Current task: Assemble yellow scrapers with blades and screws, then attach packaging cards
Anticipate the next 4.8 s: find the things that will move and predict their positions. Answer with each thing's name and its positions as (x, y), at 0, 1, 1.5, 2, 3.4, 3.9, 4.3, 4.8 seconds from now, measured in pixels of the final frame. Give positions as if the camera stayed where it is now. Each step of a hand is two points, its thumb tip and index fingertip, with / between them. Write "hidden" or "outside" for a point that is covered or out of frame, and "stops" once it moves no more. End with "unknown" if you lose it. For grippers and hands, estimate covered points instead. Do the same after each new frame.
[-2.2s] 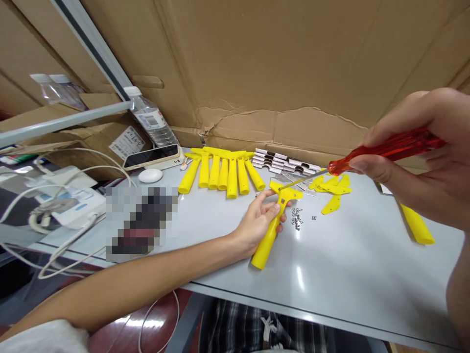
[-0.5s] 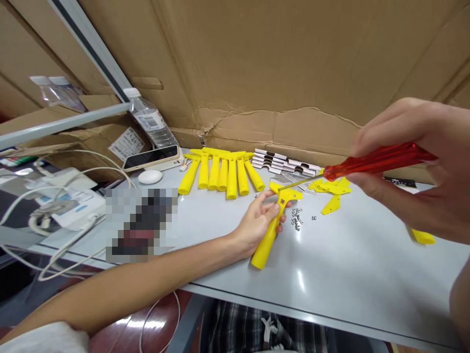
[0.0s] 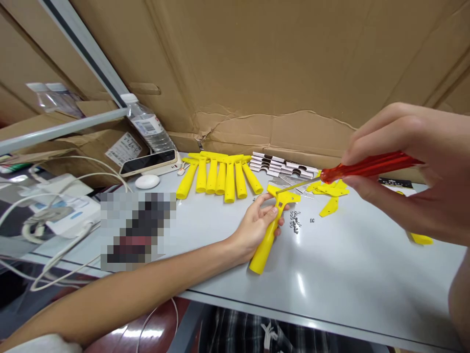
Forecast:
red-handled screwdriver: (351, 170) (353, 167) (353, 164) (355, 165) (352, 169) (352, 167) (355, 162) (358, 156)
right hand: (351, 178)/(348, 167) (351, 175)/(355, 160) (346, 171)/(362, 148) (352, 177)/(360, 153) (348, 184)/(343, 163) (348, 180)/(349, 155) unknown

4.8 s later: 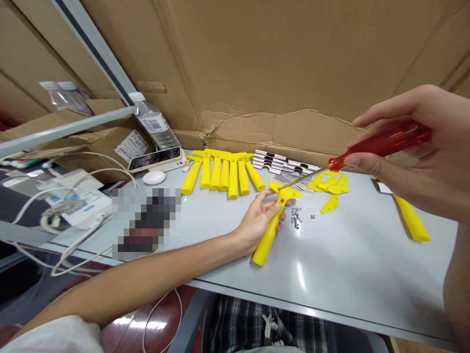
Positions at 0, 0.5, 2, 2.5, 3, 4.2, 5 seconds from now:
red-handled screwdriver: (356, 154) (355, 150) (347, 160) (351, 177) (353, 186) (345, 194) (340, 192)
yellow scraper with blade: (272, 224) (272, 223) (272, 224) (272, 218) (273, 223) (275, 221) (327, 201)
left hand: (287, 202)/(278, 195) (288, 203)/(279, 195) (286, 203)/(278, 196) (281, 201)/(277, 193) (290, 207)/(286, 195) (293, 203)/(284, 194) (295, 146)/(286, 140)
right hand: (347, 162)/(360, 130) (344, 148)/(369, 129) (343, 160)/(351, 140) unknown

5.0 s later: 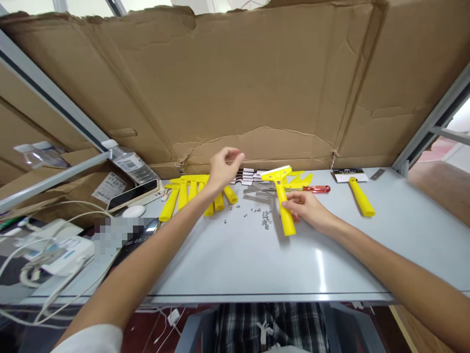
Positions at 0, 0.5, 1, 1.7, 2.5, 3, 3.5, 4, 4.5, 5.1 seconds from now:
yellow scraper with blade: (283, 201) (286, 199) (288, 198) (286, 199) (288, 198) (289, 198) (288, 200) (307, 182) (289, 196) (277, 215)
black and white packaging card: hidden hidden (237, 165) (266, 206) (271, 213) (265, 216) (268, 217) (271, 227) (271, 223) (275, 232)
left hand: (250, 160)/(245, 156) (235, 170)/(230, 163) (232, 165)/(226, 159) (258, 215)/(259, 205) (253, 214)/(259, 212) (250, 213)/(257, 212) (255, 216)/(260, 197) (263, 233)/(271, 231) (268, 228)/(262, 214) (269, 231)/(267, 220)
right hand: (279, 207)/(281, 210) (283, 202)/(286, 206) (285, 200)/(287, 203) (284, 200)/(281, 198) (284, 199)/(282, 197) (285, 197)/(284, 197) (284, 199)/(283, 199) (298, 183)/(297, 186) (280, 202)/(280, 197) (265, 231)/(263, 219)

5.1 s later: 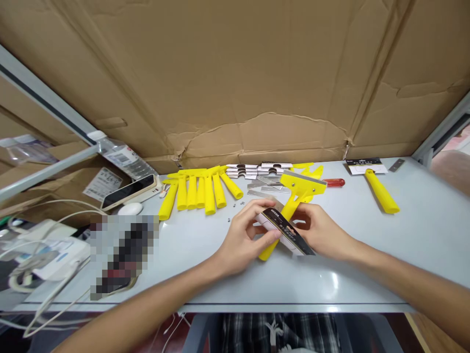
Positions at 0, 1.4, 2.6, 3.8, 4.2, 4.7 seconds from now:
yellow scraper with blade: (287, 212) (294, 233) (311, 234) (313, 231) (313, 231) (323, 233)
black and white packaging card: (286, 231) (306, 196) (307, 201) stops
left hand: (280, 232)/(276, 219) (294, 266)/(294, 230) (300, 306)/(318, 261) (256, 249)/(249, 226) stops
right hand: (276, 232)/(271, 217) (310, 191)/(311, 178) (316, 182)/(319, 187) (331, 249)/(335, 221) (324, 226)/(327, 218) (317, 221)/(315, 211)

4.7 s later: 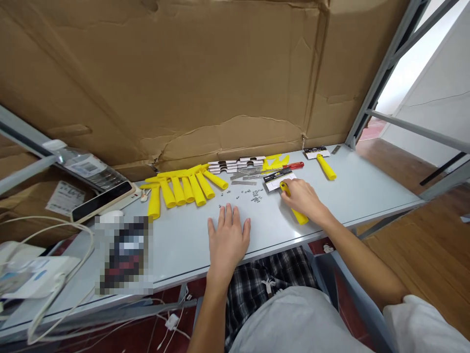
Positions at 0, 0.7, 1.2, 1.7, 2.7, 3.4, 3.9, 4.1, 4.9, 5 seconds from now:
yellow scraper with blade: (292, 199) (323, 162) (325, 163) (321, 163) stops
black and white packaging card: (279, 179) (317, 149) (313, 152) stops
yellow scraper handle: (196, 187) (196, 187) (196, 187) (197, 192) (196, 174) (229, 191) (235, 201) (235, 202) (252, 223) (251, 224)
left hand: (246, 220)/(238, 208) (246, 221)/(238, 209) (248, 220)/(239, 208) (197, 167)/(193, 168) (201, 173)/(184, 156) (229, 171)/(229, 175) (236, 175)/(236, 181) (232, 178)/(229, 180) (254, 192)/(253, 194) (255, 193)/(254, 195)
right hand: (287, 191)/(285, 186) (326, 154)/(326, 150) (313, 150)/(315, 148) (281, 163)/(283, 164) (279, 164)/(279, 165) (278, 168)/(277, 168) (277, 169)/(276, 171) (276, 171)/(276, 173) (254, 183)/(258, 185) (255, 182)/(258, 185)

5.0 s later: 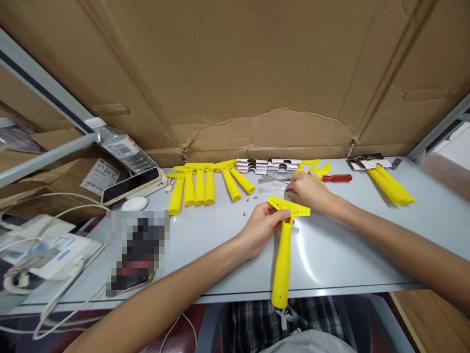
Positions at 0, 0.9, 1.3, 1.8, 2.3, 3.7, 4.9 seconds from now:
yellow scraper handle: (283, 250) (290, 247) (289, 248) (286, 249) (285, 248) (285, 263) (272, 231)
metal scraper blade: hidden (289, 193) (292, 194) (288, 203) (292, 204) (290, 207) (292, 186)
left hand: (295, 212)/(291, 213) (296, 211)/(293, 212) (297, 211)/(293, 212) (293, 205)/(292, 208) (294, 203)/(293, 211) (296, 207)/(289, 218) (291, 198)/(287, 210)
right hand: (288, 191)/(291, 195) (306, 202)/(304, 200) (305, 202)/(308, 199) (305, 208)/(301, 205) (308, 213)/(297, 206) (296, 211)/(295, 211) (302, 200)/(301, 203)

